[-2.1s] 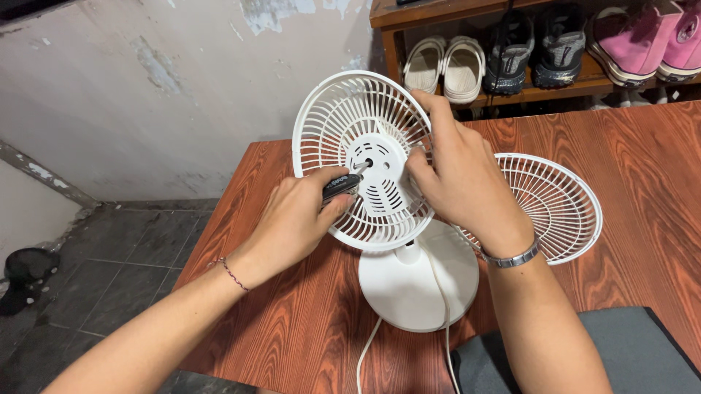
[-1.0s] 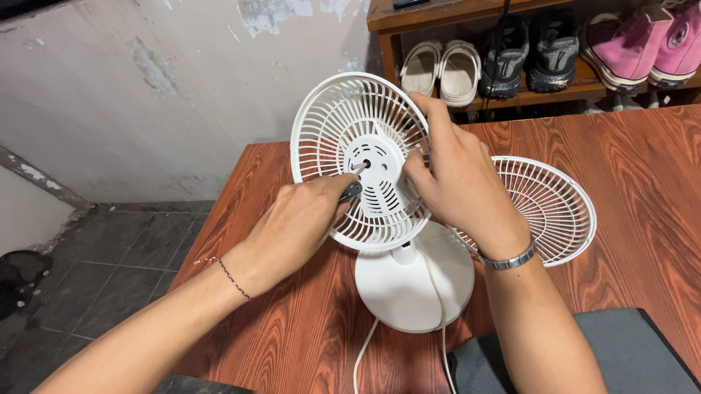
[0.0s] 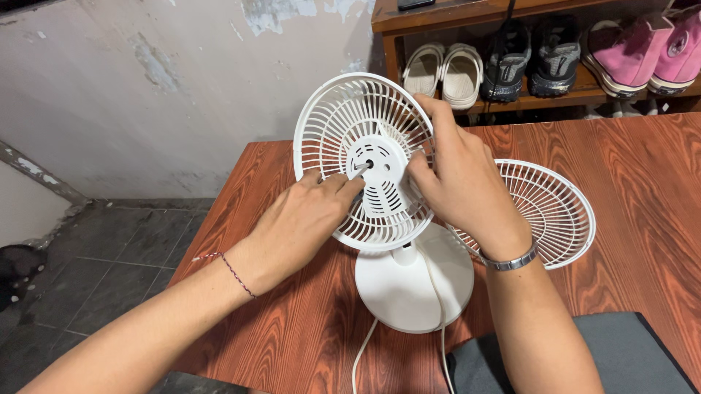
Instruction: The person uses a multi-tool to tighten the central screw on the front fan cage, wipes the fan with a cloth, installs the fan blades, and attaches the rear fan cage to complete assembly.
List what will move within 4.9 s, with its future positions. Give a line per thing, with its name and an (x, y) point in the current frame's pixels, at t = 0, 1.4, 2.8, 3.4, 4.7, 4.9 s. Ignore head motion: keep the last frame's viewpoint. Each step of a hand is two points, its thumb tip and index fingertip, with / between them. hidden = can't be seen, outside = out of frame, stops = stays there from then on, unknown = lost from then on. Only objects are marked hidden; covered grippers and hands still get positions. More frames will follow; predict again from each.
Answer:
black folding multi-tool: (353, 180) (354, 191) (372, 200) (374, 183) (369, 179) (360, 186)
white desk fan: (378, 194) (390, 220) stops
left hand: (333, 206)/(351, 182) (365, 207)/(373, 177) (356, 183)/(388, 167) (363, 191)/(375, 158) (355, 197)/(359, 161) (351, 196)/(351, 159)
right hand: (415, 154)/(420, 96) (391, 179)/(392, 167) (400, 201)/(373, 184) (382, 202)/(383, 148) (371, 194)/(378, 149) (362, 223)/(364, 160)

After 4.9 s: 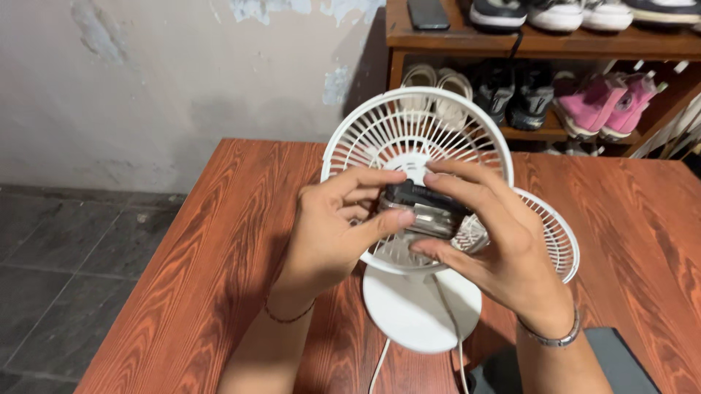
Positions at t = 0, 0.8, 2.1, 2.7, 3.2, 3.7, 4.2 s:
black folding multi-tool: (422, 210) (321, 341) stops
white desk fan: (414, 241) (414, 241) (414, 241) (414, 241) (414, 241) (422, 220) (415, 225)
dark gray cloth: (602, 363) (602, 363) (602, 363) (522, 331) (540, 335) (455, 284) (561, 236)
left hand: (407, 219)/(401, 179) (259, 284)/(268, 269) (271, 307)/(274, 298) (267, 312)/(271, 302) (374, 295)/(366, 266) (446, 269)/(428, 247) (333, 254)/(314, 225)
right hand: (418, 248)/(436, 185) (320, 366)/(330, 327) outside/(442, 390) outside/(508, 386) (584, 392)/(606, 374) (466, 373)/(458, 344) (613, 290)/(627, 267)

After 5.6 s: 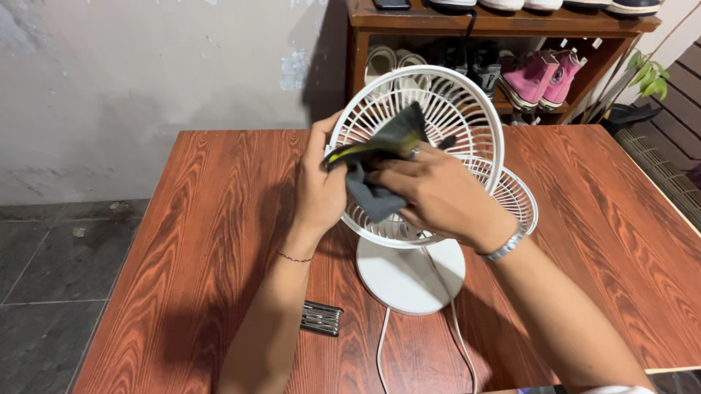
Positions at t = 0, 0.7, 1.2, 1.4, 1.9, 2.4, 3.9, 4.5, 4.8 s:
white desk fan: (414, 197) (413, 189) (412, 186) (416, 185) (413, 183) (415, 185) (406, 192) (408, 191) (416, 198)
dark gray cloth: (378, 162) (400, 210) (420, 181) (405, 201) (407, 203) (403, 185) (442, 191) (425, 219) (438, 105)
right hand: (401, 200)/(382, 172) (428, 241)/(413, 219) (434, 199)/(427, 171) (415, 230)/(408, 185) (416, 223)/(395, 182) (378, 229)/(406, 158) (413, 231)/(432, 169) (410, 260)/(409, 216) (444, 121)/(444, 63)

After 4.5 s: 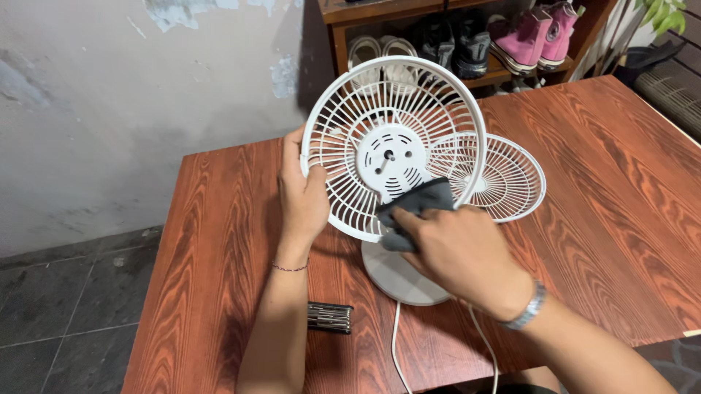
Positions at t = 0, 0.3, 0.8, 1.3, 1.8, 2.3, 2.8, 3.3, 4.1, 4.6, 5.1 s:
white desk fan: (399, 182) (406, 187) (402, 187) (398, 186) (398, 180) (394, 180) (386, 203) (384, 207) (375, 207) (385, 213) (385, 213)
dark gray cloth: (414, 208) (395, 94) (372, 96) (472, 164) (482, 274) (482, 289) (520, 244) (485, 253) (507, 270) stops
translucent three-blade fan propeller: hidden hidden hidden hidden hidden hidden hidden (421, 163) (400, 151) (479, 141) (469, 368)
left hand: (316, 161)/(317, 125) (322, 149)/(321, 118) (320, 147)/(321, 118) (314, 143)/(318, 116) (291, 173)/(285, 144) (431, 230)/(411, 222) (417, 256)/(400, 238) (416, 253)/(402, 239) (412, 256)/(392, 247) (329, 260)/(305, 235) (309, 129)/(289, 101)
right hand: (404, 251)/(397, 207) (406, 109)/(389, 52) (383, 88)/(356, 66) (467, 164)/(478, 134) (471, 284)/(472, 260) (478, 297)/(472, 267) (524, 251)/(514, 230) (480, 277)/(478, 231) (389, 189)/(390, 190) (528, 151)/(521, 143) (449, 313)/(440, 301)

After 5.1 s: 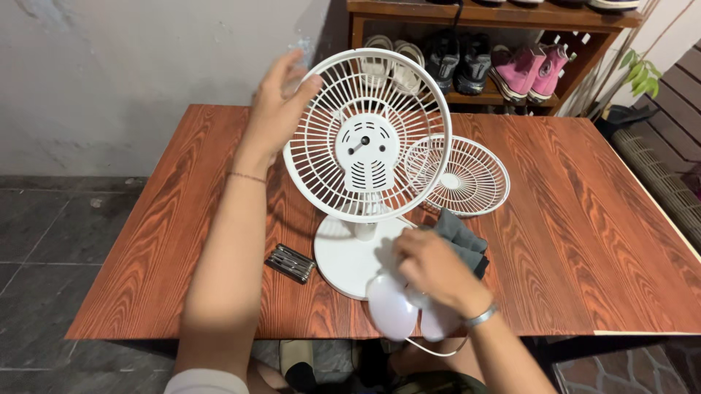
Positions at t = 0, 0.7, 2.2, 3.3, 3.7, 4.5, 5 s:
white desk fan: (367, 173) (369, 183) (375, 186) stops
translucent three-blade fan propeller: (412, 304) (403, 318) (410, 252) (375, 167) (374, 165) (373, 165) (370, 152)
left hand: (314, 79)/(301, 55) (330, 120)/(312, 75) (376, 258)/(361, 222) (340, 177)/(304, 128) (365, 174)/(265, 80) (365, 171)/(296, 80) (368, 171)/(309, 99)
right hand: (405, 260)/(399, 252) (375, 279)/(373, 259) (448, 258)/(454, 250) (390, 180)/(407, 170) (394, 178)/(470, 104) (382, 170)/(449, 106) (383, 172)/(452, 109)

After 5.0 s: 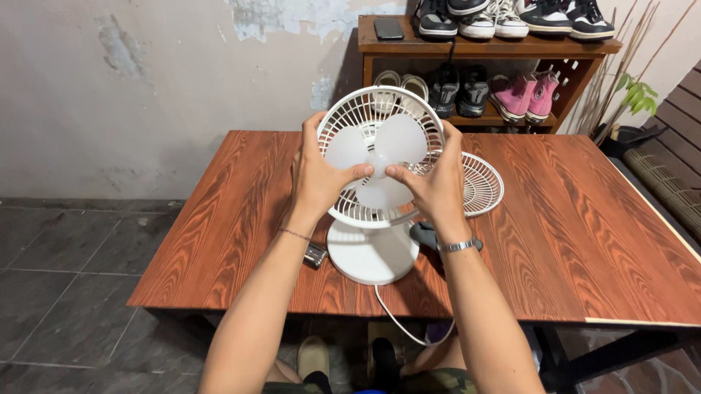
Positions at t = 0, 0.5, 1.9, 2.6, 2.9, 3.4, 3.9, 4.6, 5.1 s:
white desk fan: (377, 192) (376, 193) (381, 196) (381, 195) (379, 196) (375, 185) (383, 187) (392, 186) (392, 183)
dark gray cloth: (429, 236) (429, 236) (429, 236) (429, 236) (429, 236) (450, 226) (465, 236) (455, 236) (391, 277)
left hand: (372, 169)/(328, 115) (372, 169)/(327, 120) (369, 174)/(329, 120) (342, 142)/(331, 119) (345, 152)/(310, 114) (380, 235)/(374, 218) (387, 226)/(382, 216) (369, 228)/(364, 218) (377, 287)/(372, 257)
right hand: (384, 171)/(435, 121) (384, 171)/(437, 124) (387, 178)/(451, 123) (405, 180)/(435, 159) (409, 186)/(429, 152) (446, 244)/(460, 223) (473, 239)/(478, 231) (409, 217)/(407, 205) (400, 282)/(398, 260)

